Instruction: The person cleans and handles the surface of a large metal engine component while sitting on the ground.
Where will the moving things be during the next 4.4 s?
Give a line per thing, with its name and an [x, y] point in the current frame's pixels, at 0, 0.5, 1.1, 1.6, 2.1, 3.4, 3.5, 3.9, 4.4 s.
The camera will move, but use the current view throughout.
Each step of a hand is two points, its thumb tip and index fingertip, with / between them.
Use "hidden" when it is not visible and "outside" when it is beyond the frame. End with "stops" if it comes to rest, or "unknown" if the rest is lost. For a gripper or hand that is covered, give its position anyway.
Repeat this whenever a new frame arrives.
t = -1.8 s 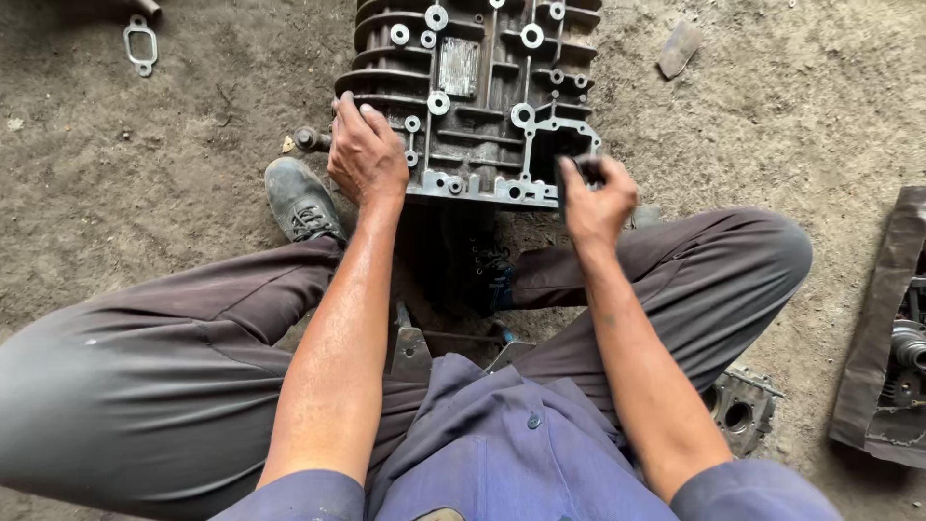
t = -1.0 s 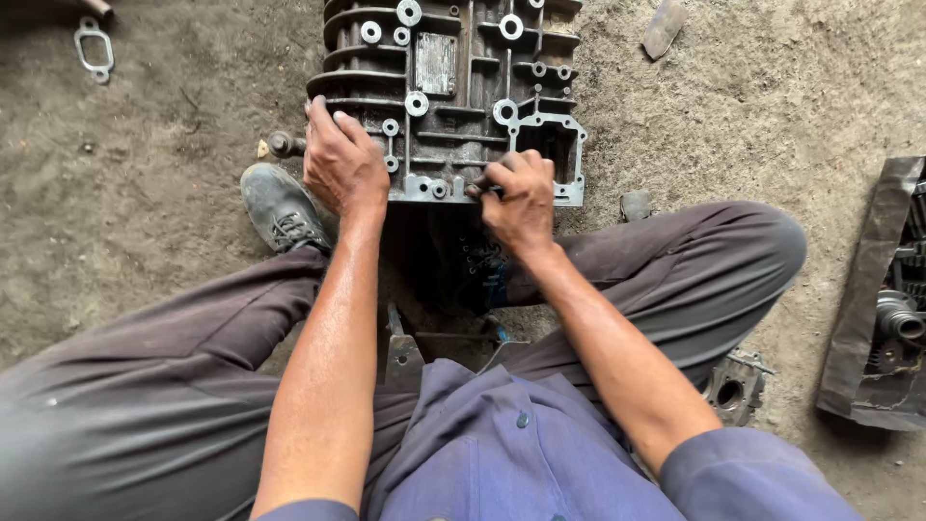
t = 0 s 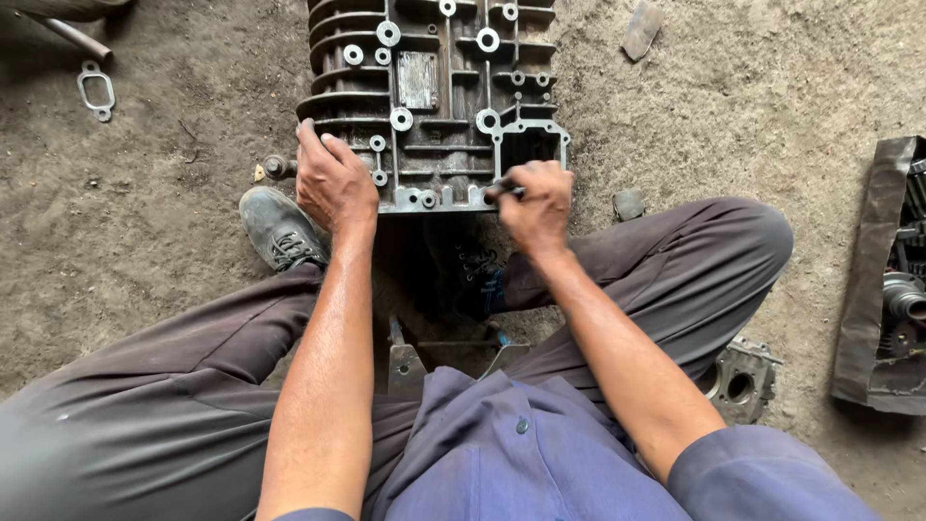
dark folded piece of sandpaper: [503, 188] [519, 189] [520, 172] [520, 173] [509, 172] [521, 164] [521, 162] [529, 123] [515, 113]
right hand: [491, 186]/[506, 193] [505, 184]/[516, 196] [506, 170]/[520, 182] [517, 178]/[513, 169] [511, 175]/[503, 175] [518, 171]/[512, 162] [518, 172]/[514, 165] [526, 135]/[525, 126] [522, 127]/[509, 118]

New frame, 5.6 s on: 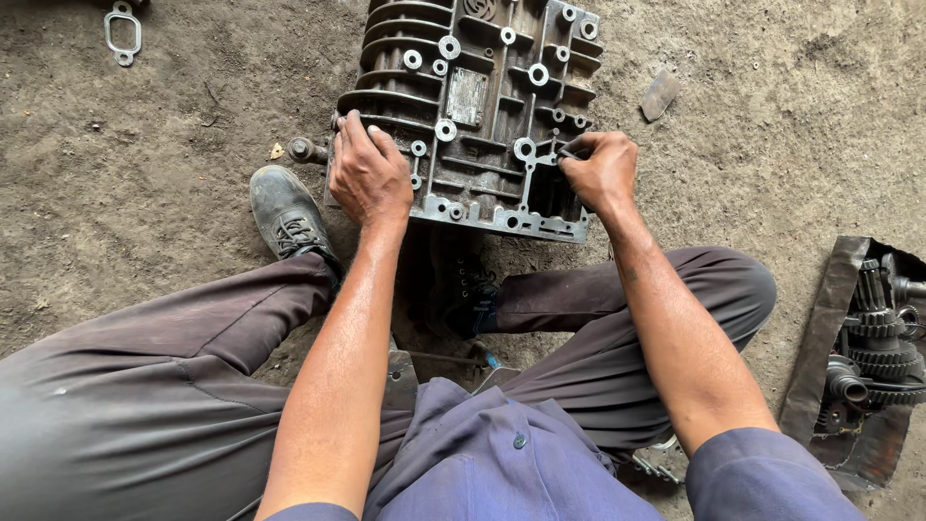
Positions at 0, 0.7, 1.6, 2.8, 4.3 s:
dark folded piece of sandpaper: [573, 151] [557, 159] [548, 157] [473, 207] [467, 194]
right hand: [570, 157]/[568, 149] [542, 169]/[544, 160] [537, 165]/[539, 158] [465, 204]/[464, 203] [458, 193]/[456, 188]

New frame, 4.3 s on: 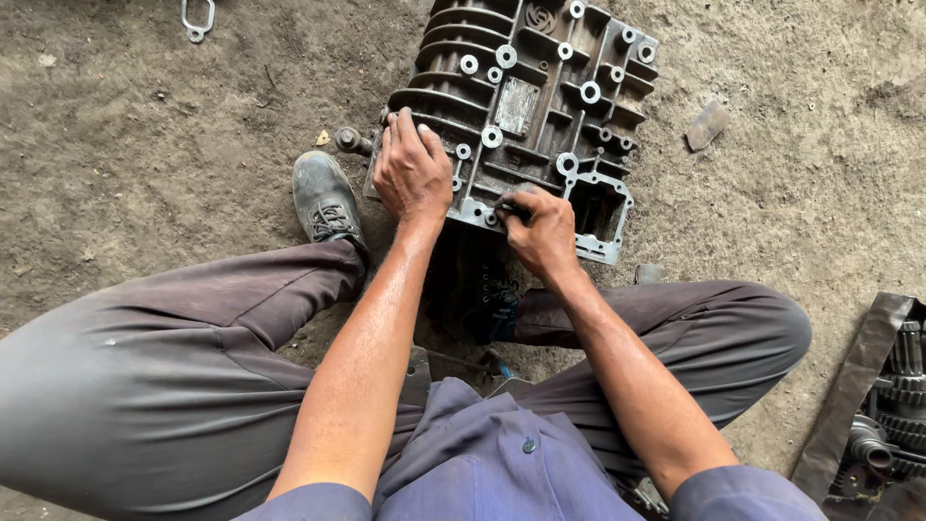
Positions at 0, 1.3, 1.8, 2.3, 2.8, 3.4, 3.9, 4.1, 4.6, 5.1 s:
dark folded piece of sandpaper: [511, 208] [503, 209] [522, 222] [522, 241] [516, 228] [508, 202] stops
right hand: [503, 206]/[501, 201] [497, 209]/[493, 207] [514, 224]/[510, 216] [523, 240]/[522, 215] [512, 219]/[512, 203] [510, 204]/[508, 195] [519, 195]/[513, 196] [513, 201]/[510, 200] [512, 202]/[513, 199] [517, 208]/[517, 207]

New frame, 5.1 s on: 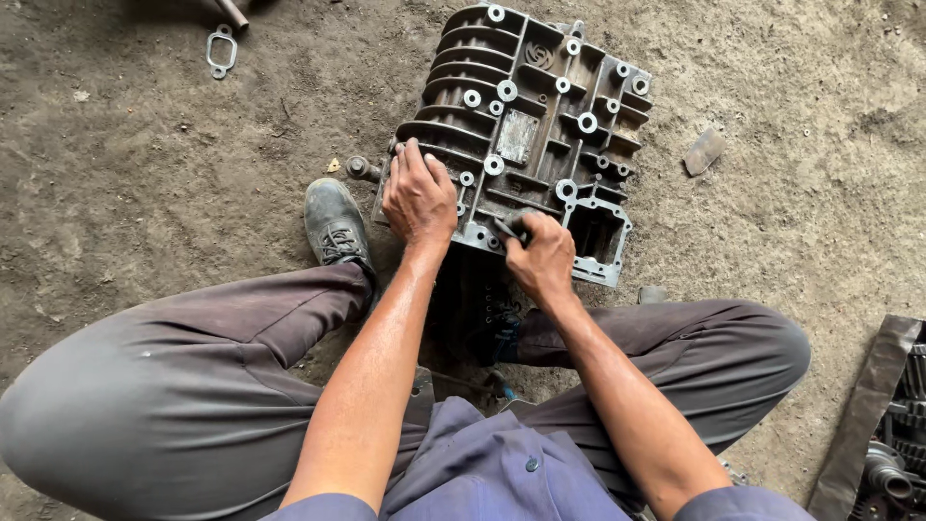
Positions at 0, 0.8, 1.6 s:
right hand: [516, 233]/[516, 232] [508, 231]/[514, 234] [507, 250]/[511, 249]

